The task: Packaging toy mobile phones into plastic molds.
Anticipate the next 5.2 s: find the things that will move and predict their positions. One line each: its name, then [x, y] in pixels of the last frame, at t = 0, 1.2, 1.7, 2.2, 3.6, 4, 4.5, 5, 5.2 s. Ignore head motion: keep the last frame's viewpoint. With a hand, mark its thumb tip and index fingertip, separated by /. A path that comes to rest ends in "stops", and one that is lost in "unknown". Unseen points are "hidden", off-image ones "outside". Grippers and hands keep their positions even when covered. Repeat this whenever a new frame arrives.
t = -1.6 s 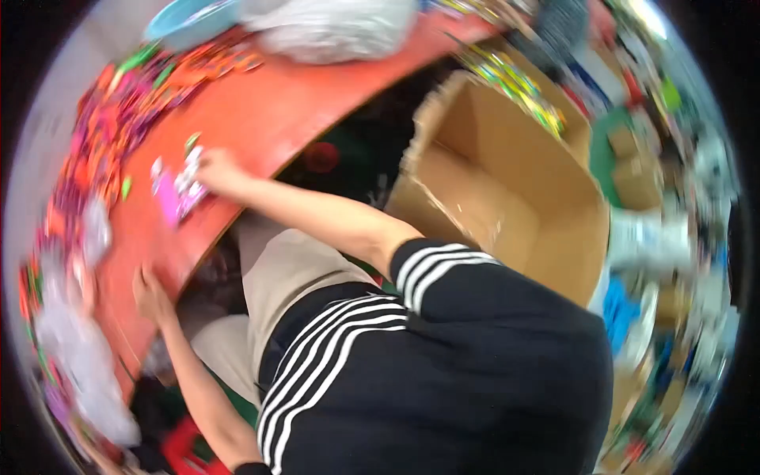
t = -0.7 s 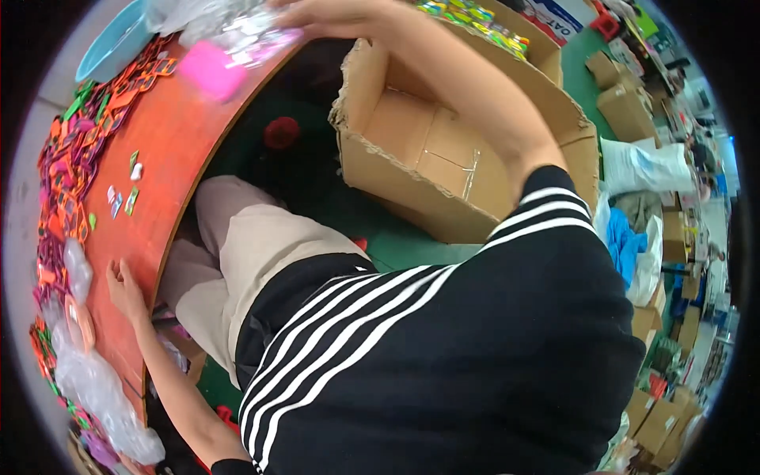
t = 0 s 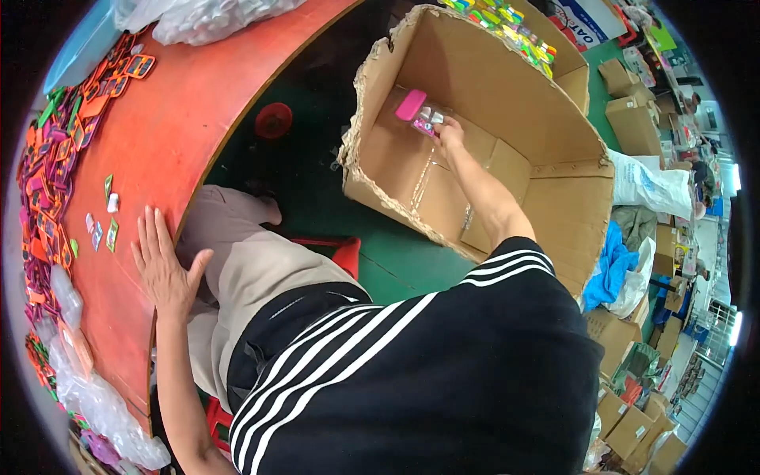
stack of clear plastic molds: [65, 297] [65, 297] [65, 297] [78, 308] [72, 310] [77, 310] [75, 310] [92, 342] [111, 378]
small green plastic piece: [74, 247] [74, 247] [74, 247] [74, 247] [136, 445] hidden hidden hidden hidden
clear plastic mold: hidden hidden hidden hidden hidden hidden hidden [73, 323] [89, 338]
left hand: [204, 247]/[156, 210] [198, 243]/[153, 208] [79, 325]/[89, 315] [83, 334]/[84, 317] [73, 334]/[68, 305] [83, 338]/[80, 312] [84, 328]/[81, 301] [97, 354]/[96, 335] [119, 396]/[117, 368]
right hand: [433, 124]/[441, 115] [162, 88]/[147, 67] [57, 268]/[49, 256] [88, 274]/[75, 250] [143, 430]/[135, 443] [113, 394]/[100, 395] [100, 329]/[95, 313] [74, 326]/[80, 324] [87, 336]/[89, 328]

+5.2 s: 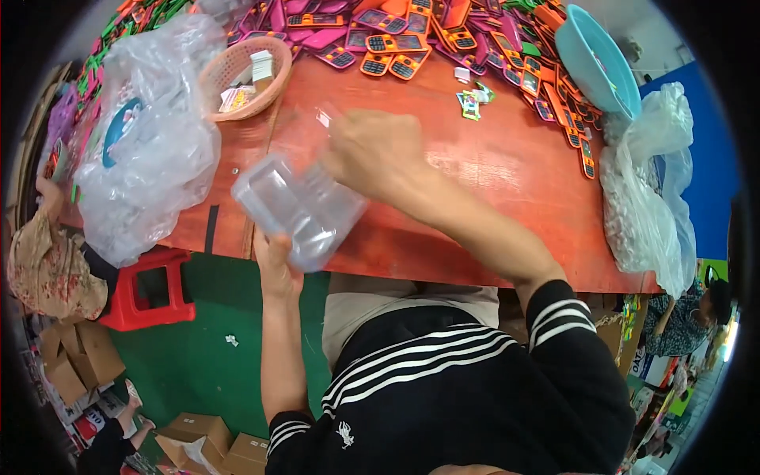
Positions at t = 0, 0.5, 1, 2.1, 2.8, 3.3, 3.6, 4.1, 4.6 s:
stack of clear plastic molds: [299, 209] [282, 211] [333, 195] [398, 194] [419, 183] [418, 182] [417, 181] [420, 184] [424, 185]
clear plastic mold: [311, 128] [326, 103] stops
clear plastic mold: hidden hidden hidden [462, 199] [514, 159] stops
left hand: [278, 233]/[280, 191] [273, 241]/[272, 198] [337, 223]/[312, 179] [387, 220]/[366, 177] [388, 197]/[392, 168] unknown
right hand: [337, 138]/[352, 142] [286, 170]/[311, 163] [361, 227]/[364, 235] [472, 202]/[469, 211] [471, 95]/[462, 85] [522, 141]/[523, 138] [524, 151]/[525, 149] [507, 140]/[506, 137] [508, 127]/[506, 124]

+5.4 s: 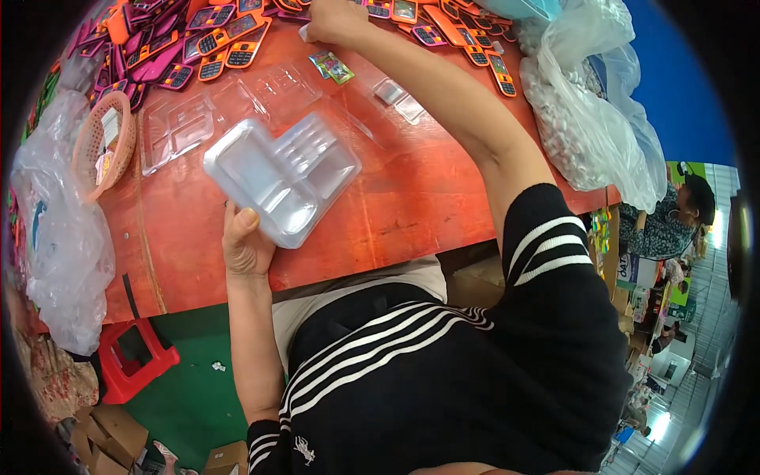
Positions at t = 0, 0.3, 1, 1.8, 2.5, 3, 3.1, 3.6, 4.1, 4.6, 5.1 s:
stack of clear plastic molds: [283, 177] [283, 179] [286, 179] [289, 179] [303, 172] [289, 172] [287, 172] [290, 173] [262, 174] [269, 172] [324, 163]
clear plastic mold: [380, 108] [380, 108] [380, 108] [380, 108] [380, 108] [380, 108] [380, 108] [380, 108] [370, 116] [337, 78] [345, 78]
pale pink wrapped candy: [306, 33] [350, 37] [396, 96] [405, 92] stops
small blue sachet: [323, 65] [323, 65] [323, 65] [320, 60] [364, 40] [341, 39] [336, 38] hidden hidden hidden hidden
small green sachet: [337, 69] [337, 69] [337, 69] [337, 72] [371, 45] [341, 46] hidden hidden hidden hidden hidden
right hand: [308, 24]/[317, 17] [348, 34]/[352, 33] [399, 92]/[404, 88] [326, 67]/[317, 48] [362, 55]/[363, 42] [334, 48]/[341, 41] [327, 48]/[338, 46] outside [372, 145]/[356, 114] [324, 118]/[319, 82] [352, 250]/[360, 228]

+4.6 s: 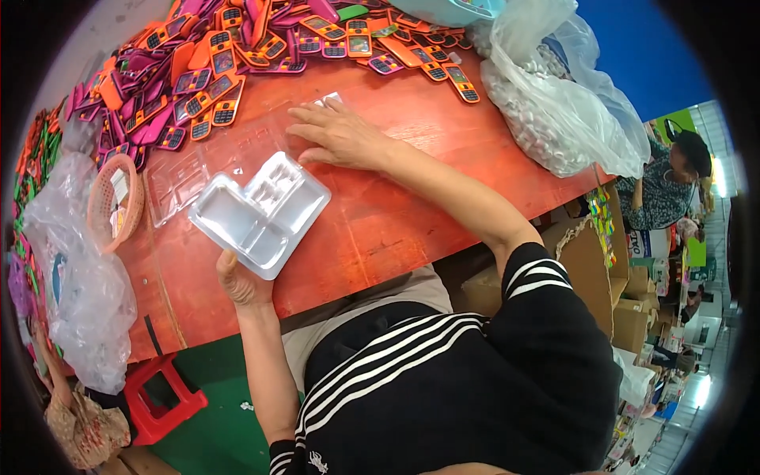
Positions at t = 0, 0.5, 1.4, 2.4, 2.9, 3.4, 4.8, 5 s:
stack of clear plastic molds: [260, 214] [303, 199] [337, 194] [328, 192] [329, 192] [333, 190] [325, 184] [326, 191]
clear plastic mold: hidden hidden [382, 101] [397, 112] stops
white wrapped candy: hidden [458, 53] [458, 53] [458, 53] [458, 53] [447, 47] [395, 103] [395, 103]
orange toy phone: [462, 83] [462, 83] [462, 83] [419, 36] [422, 43] stops
left hand: [229, 254]/[238, 206] [313, 248]/[285, 200] [334, 224]/[316, 179] [316, 224]/[301, 188] [316, 222]/[302, 187] [321, 219]/[309, 183] [324, 218]/[306, 178] [320, 223]/[302, 183]
right hand: [302, 159]/[293, 128] [335, 270]/[341, 250] [369, 124]/[392, 125] [392, 46]/[401, 29] [442, 55]/[443, 52] [439, 47]/[444, 45] [362, 215]/[363, 216] [456, 101]/[466, 109]

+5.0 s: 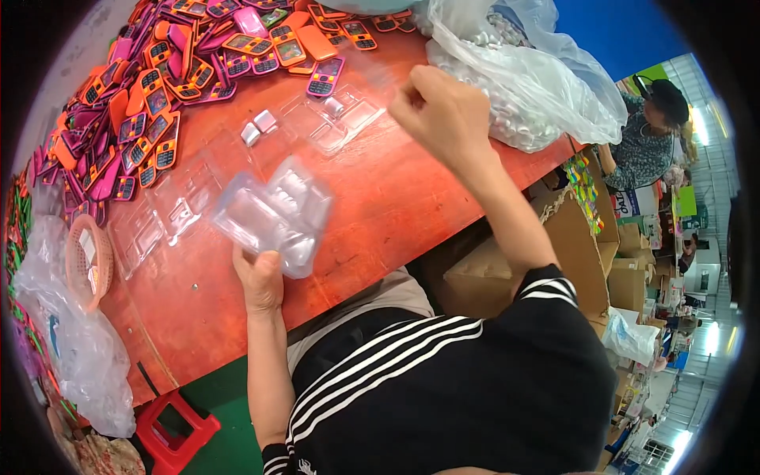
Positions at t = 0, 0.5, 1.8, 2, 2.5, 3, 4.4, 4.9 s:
stack of clear plastic molds: [273, 216] [276, 214] [337, 235] [338, 228] [321, 236] [308, 238] [343, 199] [369, 201]
clear plastic mold: [380, 81] [400, 82] stops
plastic bag of white candies: [520, 78] [520, 78] [520, 78] [520, 78] [524, 73] [494, 47] [547, 40] [489, 35]
left hand: [269, 253]/[251, 209] [278, 249]/[258, 203] [342, 272]/[313, 219] [345, 262]/[318, 216] [313, 277]/[292, 225] [296, 279]/[283, 232] [323, 231]/[317, 191] [374, 132]/[366, 127]
right hand: [397, 94]/[410, 101] [340, 189]/[343, 170] [426, 170]/[448, 164] [383, 266]/[387, 238] [499, 137]/[551, 134] [465, 83]/[523, 75] [517, 136]/[514, 124] [544, 73]/[535, 66]

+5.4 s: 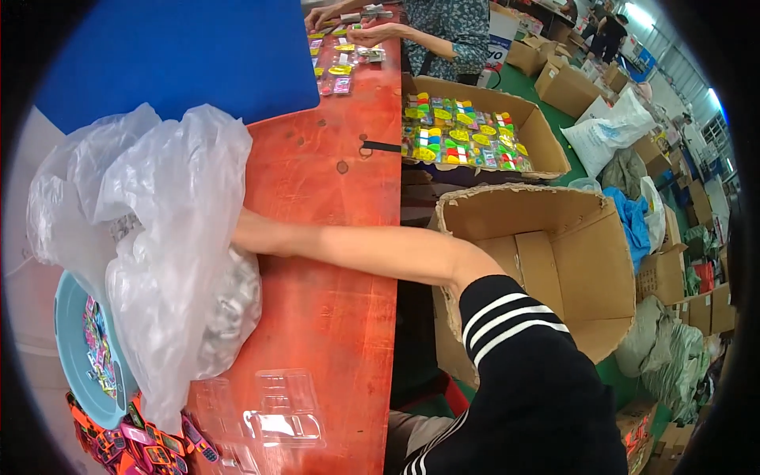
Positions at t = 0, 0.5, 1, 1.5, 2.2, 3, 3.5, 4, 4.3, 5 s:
plastic bag of white candies: [166, 255] [182, 251] stops
blue divider board: [178, 57] [175, 57] [142, 37] [142, 68] [151, 63] [143, 35] [238, 85] [189, 122] stops
left hand: [276, 441]/[268, 413] [272, 450]/[264, 419] [264, 425]/[255, 386] outside/[244, 447] [255, 471]/[244, 430] [239, 436]/[233, 386] outside/[270, 472] outside outside outside
right hand: [208, 226]/[195, 206] [303, 89]/[311, 80] [299, 115]/[300, 107] [303, 109]/[304, 104] [293, 115]/[296, 111] [292, 122]/[291, 107] [303, 116]/[307, 93] [308, 134]/[334, 98] [165, 351]/[133, 324] outside

